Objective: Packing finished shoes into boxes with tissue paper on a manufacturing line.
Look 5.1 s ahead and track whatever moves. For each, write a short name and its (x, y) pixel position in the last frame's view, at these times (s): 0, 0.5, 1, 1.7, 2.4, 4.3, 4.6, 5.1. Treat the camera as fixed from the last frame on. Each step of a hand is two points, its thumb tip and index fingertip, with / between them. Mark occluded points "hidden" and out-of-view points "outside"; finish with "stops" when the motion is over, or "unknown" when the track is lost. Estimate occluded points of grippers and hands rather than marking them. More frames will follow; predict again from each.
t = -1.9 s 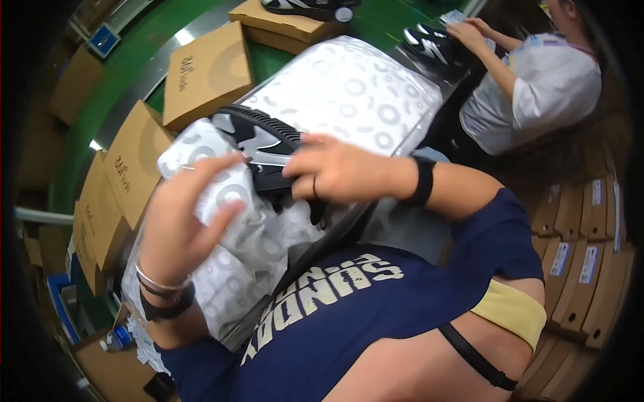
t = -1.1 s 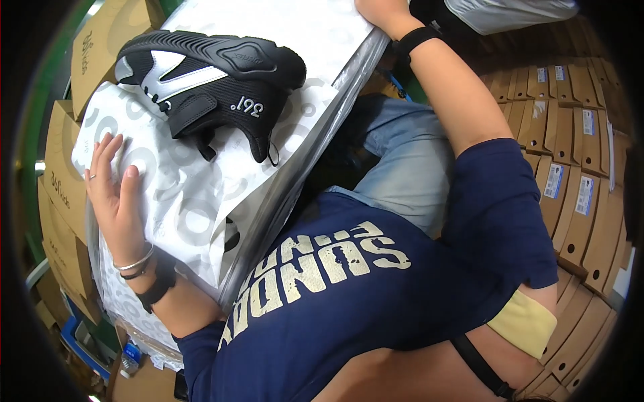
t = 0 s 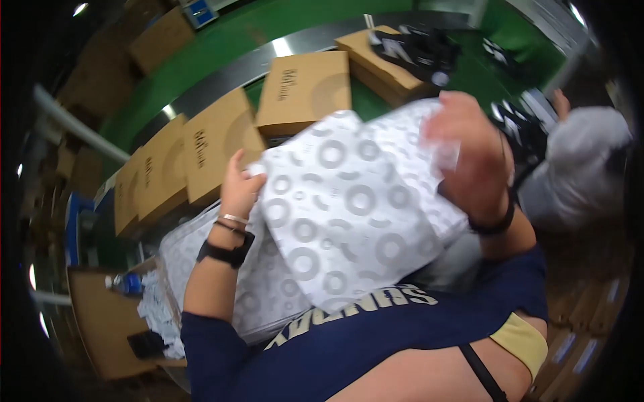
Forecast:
brown 361 kids shoebox: (304, 92) (304, 92) (311, 73) (304, 82) (370, 49) (319, 99) (296, 95) (290, 110)
patterned white tissue sheet: (342, 211) (354, 188) (354, 188) (354, 188) (316, 95) (310, 100) (310, 100) hidden
left hand: (264, 177)/(255, 154) (190, 180)/(178, 184) (272, 100)/(264, 106) (285, 133)/(272, 119) (278, 114)/(274, 92) (256, 120)/(266, 130) (213, 109)/(207, 108) (280, 169)/(264, 128)
right hand: (435, 145)/(433, 139) (386, 114)/(382, 97) (349, 88)/(350, 60) (399, 97)/(401, 102) (346, 94)/(336, 87) (360, 128)/(356, 94) (342, 143)/(329, 105) (404, 82)/(416, 92)

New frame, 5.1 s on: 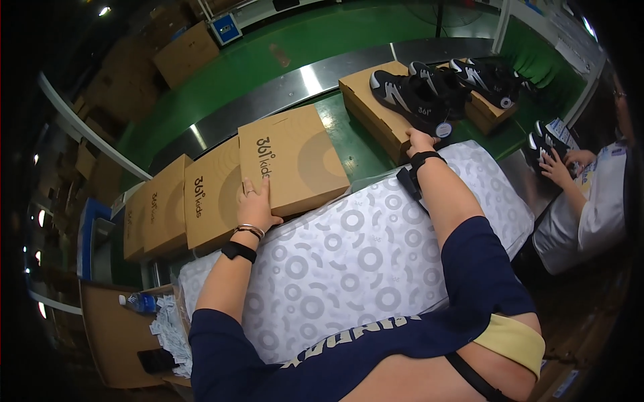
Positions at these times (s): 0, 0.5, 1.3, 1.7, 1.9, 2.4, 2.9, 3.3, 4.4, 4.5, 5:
brown 361 kids shoebox: (292, 161) (295, 142) (271, 165) stops
brown 361 kids shoebox: (380, 111) (358, 123) stops
black and silver sneaker: (408, 102) (375, 96) (317, 337) (330, 287) (326, 291) hidden hidden hidden hidden hidden hidden
black and silver sneaker: (441, 86) (409, 111) (409, 111) (409, 111) (409, 111) (409, 111) (409, 111) (428, 150) (425, 258) stops
patterned white tissue sheet: (357, 256) (357, 256) (357, 256) (302, 291) (293, 296) (303, 256) (397, 254) (393, 267) (367, 259) (368, 261) (373, 265)
left hand: (281, 217)/(266, 176) (280, 199)/(264, 171) (300, 279)/(311, 266) (235, 336)/(210, 337) (237, 335)/(214, 334) (358, 323)/(345, 277) (416, 255)/(421, 220) (423, 248)/(425, 213) (346, 288)/(343, 259) (349, 288)/(345, 258) (353, 289)/(348, 261)
right hand: (411, 127)/(422, 135) (371, 129)/(373, 105) (337, 194)/(333, 176) (348, 207)/(347, 199) (347, 209)/(344, 201) (315, 209)/(309, 177) (413, 136)/(430, 107) (455, 140)/(444, 127) (503, 211)/(500, 209) (504, 210)/(501, 210) (507, 211)/(505, 207)

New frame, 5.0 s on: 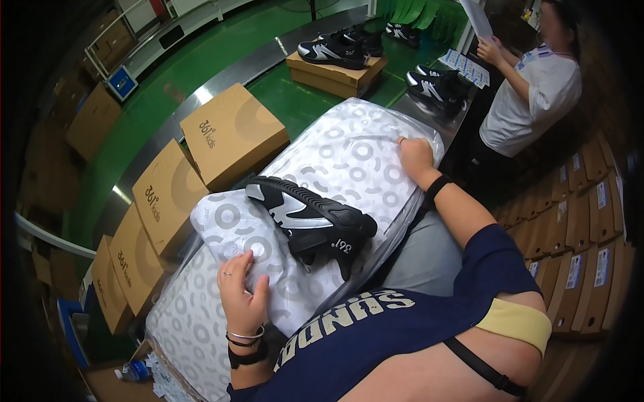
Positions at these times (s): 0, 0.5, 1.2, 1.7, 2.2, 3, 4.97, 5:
brown 361 kids shoebox: (168, 196) (168, 196) (168, 196) (168, 196) (168, 196) (165, 207) (157, 224) (157, 224)
brown 361 kids shoebox: (232, 134) (232, 134) (222, 136) (219, 147) (206, 156) (226, 152) (214, 153) (216, 150)
brown 361 kids shoebox: (335, 74) (335, 74) (335, 74) (335, 74) (335, 74) (335, 74) (305, 87) (309, 85)
black and silver sneaker: (333, 54) (333, 54) (333, 54) (333, 54) (333, 54) (333, 54) (302, 68) (305, 66)
black and silver sneaker: (356, 41) (356, 41) (356, 41) (356, 41) (356, 41) (356, 41) (333, 55) (338, 54)
patterned white tissue sheet: (282, 251) (292, 236) (272, 237) (278, 234) (274, 239) (222, 156) hidden hidden
left hand: (266, 280)/(250, 256) (200, 262)/(210, 232) (212, 214)/(183, 200) (251, 226)/(220, 210) (270, 279)/(232, 255) (186, 231)/(171, 220) (211, 196)/(202, 182) (206, 196)/(199, 183)
right hand: (405, 147)/(401, 144) (339, 323)/(321, 320) (256, 145)/(238, 136) (300, 91)/(292, 92) (339, 234)/(320, 204) (271, 178)/(260, 163) (329, 89)/(346, 89) (325, 90)/(342, 89)

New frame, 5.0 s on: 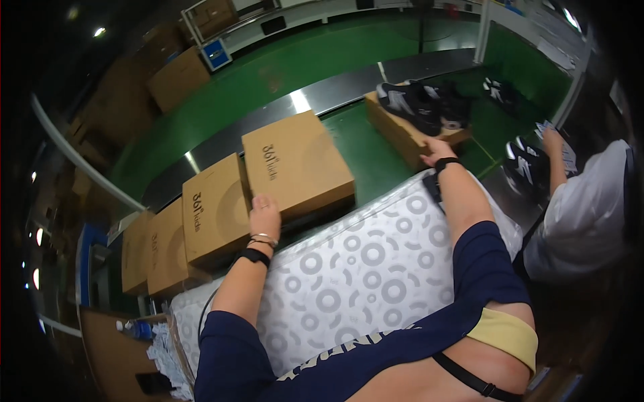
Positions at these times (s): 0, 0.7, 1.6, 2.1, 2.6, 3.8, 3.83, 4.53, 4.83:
brown 361 kids shoebox: (297, 164) (253, 181) stops
brown 361 kids shoebox: (411, 131) (333, 156) stops
black and silver sneaker: (411, 108) (343, 158) (287, 318) (283, 326) (288, 322) hidden hidden hidden hidden
black and silver sneaker: (446, 103) (377, 121) (377, 121) (377, 121) (377, 121) (377, 121) (377, 121) (370, 140) (390, 239)
patterned white tissue sheet: (352, 266) (352, 266) (302, 309) (291, 312) (292, 309) (383, 246) (382, 250) (358, 273) (324, 259)
left hand: (272, 209)/(269, 193) (320, 257)/(299, 220) (232, 367)/(207, 366) (231, 364)/(212, 360) (225, 361)/(204, 360) (376, 266)/(371, 246) (378, 265)/(375, 245) (406, 266)/(400, 224) (434, 319)/(422, 313)
right hand: (424, 138)/(441, 141) (358, 142)/(360, 123) (320, 248)/(320, 240) (325, 245)/(323, 238) (331, 242)/(330, 234) (426, 209)/(415, 197) (419, 211)/(411, 195) (371, 116)/(367, 115) (403, 249)/(409, 229)

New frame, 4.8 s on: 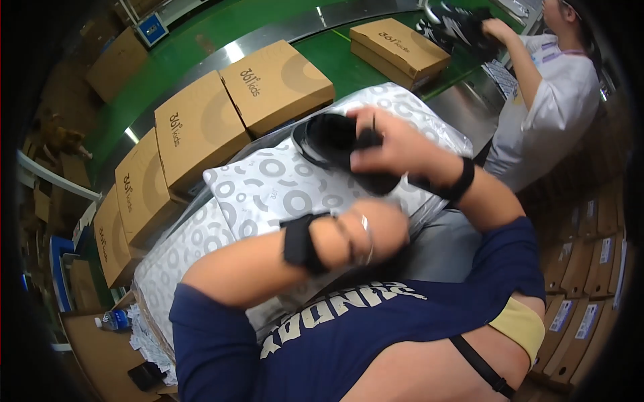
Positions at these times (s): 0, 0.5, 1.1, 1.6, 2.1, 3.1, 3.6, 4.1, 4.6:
brown 361 kids shoebox: (277, 85) (277, 85) (277, 85) (277, 85) (277, 85) (288, 83) (290, 72) stops
black and silver sneaker: (342, 151) (344, 199) (344, 199) hidden hidden hidden hidden (295, 114) hidden
patterned white tissue sheet: (282, 196) (296, 221) (298, 219) (297, 194) (308, 194) (317, 188) (319, 183) (252, 87) (279, 87)
left hand: (403, 234)/(389, 230) (277, 249)/(265, 215) (287, 251)/(275, 215) (236, 193)/(225, 165) (284, 215)/(250, 193) (287, 210)/(244, 189) (302, 231)/(262, 199) (221, 98)/(218, 93) (280, 128)/(266, 116)
right hand: (357, 159)/(360, 139) (431, 152)/(434, 143) (439, 144)/(441, 142) (377, 272)/(363, 273) (304, 113)/(291, 111) (373, 52)/(367, 50) (385, 205)/(357, 169) (287, 75)/(300, 60) (316, 101)/(312, 94)

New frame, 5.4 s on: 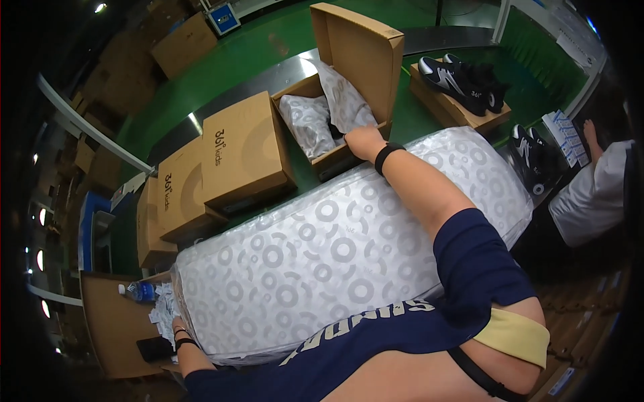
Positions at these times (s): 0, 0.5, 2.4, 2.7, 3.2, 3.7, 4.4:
brown 361 kids shoebox: (243, 149) (243, 149) (243, 149) (243, 149) (235, 145) (140, 205) (134, 251)
brown 361 kids shoebox: (332, 119) (340, 125) (348, 120) (335, 120) (295, 127) (176, 199) (169, 238)
brown 361 kids shoebox: (453, 104) (453, 104) (434, 101) (422, 95) (418, 110) (382, 122) (382, 122)
black and silver sneaker: (453, 84) (453, 84) (439, 78) (414, 65) (422, 59) (380, 88) (339, 280)
black and silver sneaker: (480, 81) (480, 81) (469, 70) (445, 65) (423, 79) (394, 85) (394, 85)
left hand: (166, 299)/(167, 301) (165, 312)/(167, 314) (178, 220)/(170, 219) (334, 129)/(327, 108) (364, 138)/(348, 119) (213, 218)/(201, 208) (312, 267)/(312, 253)
right hand: (354, 142)/(352, 144) (375, 162)/(374, 149) (456, 106)/(455, 109) (443, 100)/(447, 104) (401, 123)/(428, 129) (373, 99)/(370, 87) (349, 179)/(344, 171)

